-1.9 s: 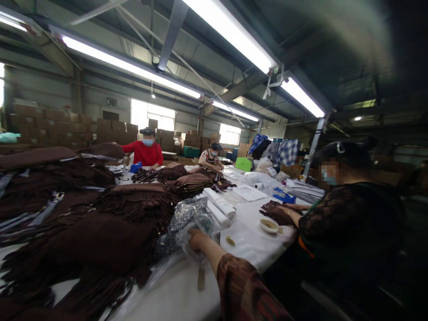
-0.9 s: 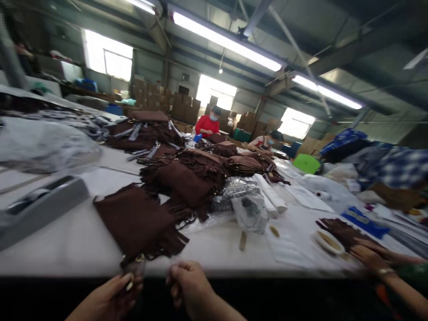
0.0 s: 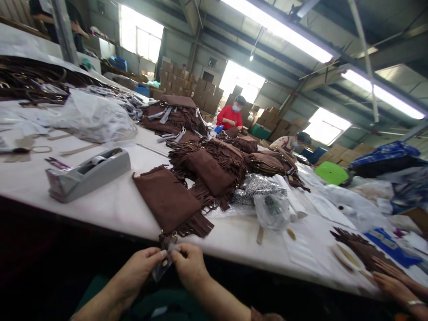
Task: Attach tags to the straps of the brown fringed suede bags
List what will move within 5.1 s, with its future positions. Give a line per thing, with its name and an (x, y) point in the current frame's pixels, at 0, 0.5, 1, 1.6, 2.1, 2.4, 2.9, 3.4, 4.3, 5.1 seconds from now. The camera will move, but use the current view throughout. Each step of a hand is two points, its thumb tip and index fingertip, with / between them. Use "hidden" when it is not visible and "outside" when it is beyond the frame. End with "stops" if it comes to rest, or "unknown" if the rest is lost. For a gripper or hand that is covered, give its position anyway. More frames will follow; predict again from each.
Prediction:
small clear plastic sleeve: (163, 265) (163, 293) (161, 289) (163, 289) (165, 284) (164, 285) (163, 284) (165, 283) (166, 278) (162, 272)
left hand: (171, 252)/(168, 259) (171, 246)/(170, 250) (174, 250)/(168, 260) (175, 251)/(169, 262) (173, 250)/(170, 259) (172, 250)/(168, 259) (172, 249)/(169, 259) (171, 249)/(169, 259) (162, 261)/(165, 264) (160, 251)/(161, 257)
right hand: (170, 252)/(169, 260) (168, 277)/(168, 281) (166, 278)/(165, 281) (167, 272)/(166, 278) (167, 256)/(171, 274) (167, 269)/(171, 279) (167, 266)/(169, 278) (168, 256)/(172, 275) (168, 250)/(172, 267) (169, 246)/(168, 265)

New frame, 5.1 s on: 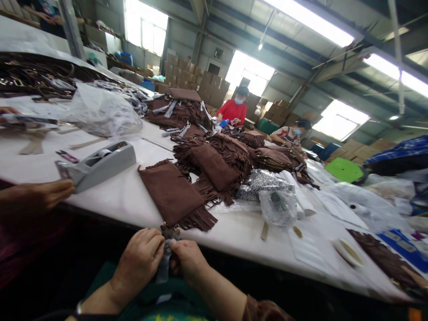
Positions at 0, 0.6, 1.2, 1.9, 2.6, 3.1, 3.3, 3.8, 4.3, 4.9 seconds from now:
small clear plastic sleeve: (165, 262) (156, 253) (154, 250) (154, 243) (155, 244) (155, 248) (155, 246) (157, 242) (154, 241) (157, 238)
left hand: (163, 243)/(164, 248) (154, 238)/(154, 241) (158, 246)/(157, 250) (153, 241)/(154, 241) (165, 224)/(165, 230) (166, 227)/(166, 234) (160, 229)/(161, 239) (160, 237)/(161, 245) (160, 239)/(158, 245) (162, 238)/(159, 241)
right hand: (171, 238)/(171, 256) (154, 250)/(157, 253) (156, 244)/(157, 245) (157, 241)/(155, 244) (162, 238)/(158, 237) (162, 242)/(159, 243) (162, 241)/(160, 243) (160, 237)/(158, 241) (164, 242)/(160, 227) (167, 230)/(162, 227)

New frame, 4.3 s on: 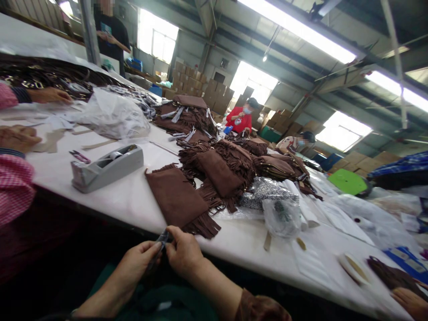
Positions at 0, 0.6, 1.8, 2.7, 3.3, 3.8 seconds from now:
right hand: (170, 246)/(166, 230) (174, 234)/(169, 231) (164, 244)/(164, 242) (163, 242)/(164, 242) (159, 252)/(161, 246) (162, 251)/(162, 246)

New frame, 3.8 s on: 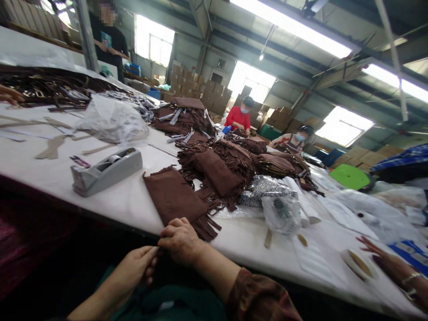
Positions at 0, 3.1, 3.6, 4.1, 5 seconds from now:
right hand: (161, 251)/(161, 247) (302, 212)/(300, 217) (294, 221)/(293, 227) (237, 248)/(235, 256) (160, 249)/(161, 256)

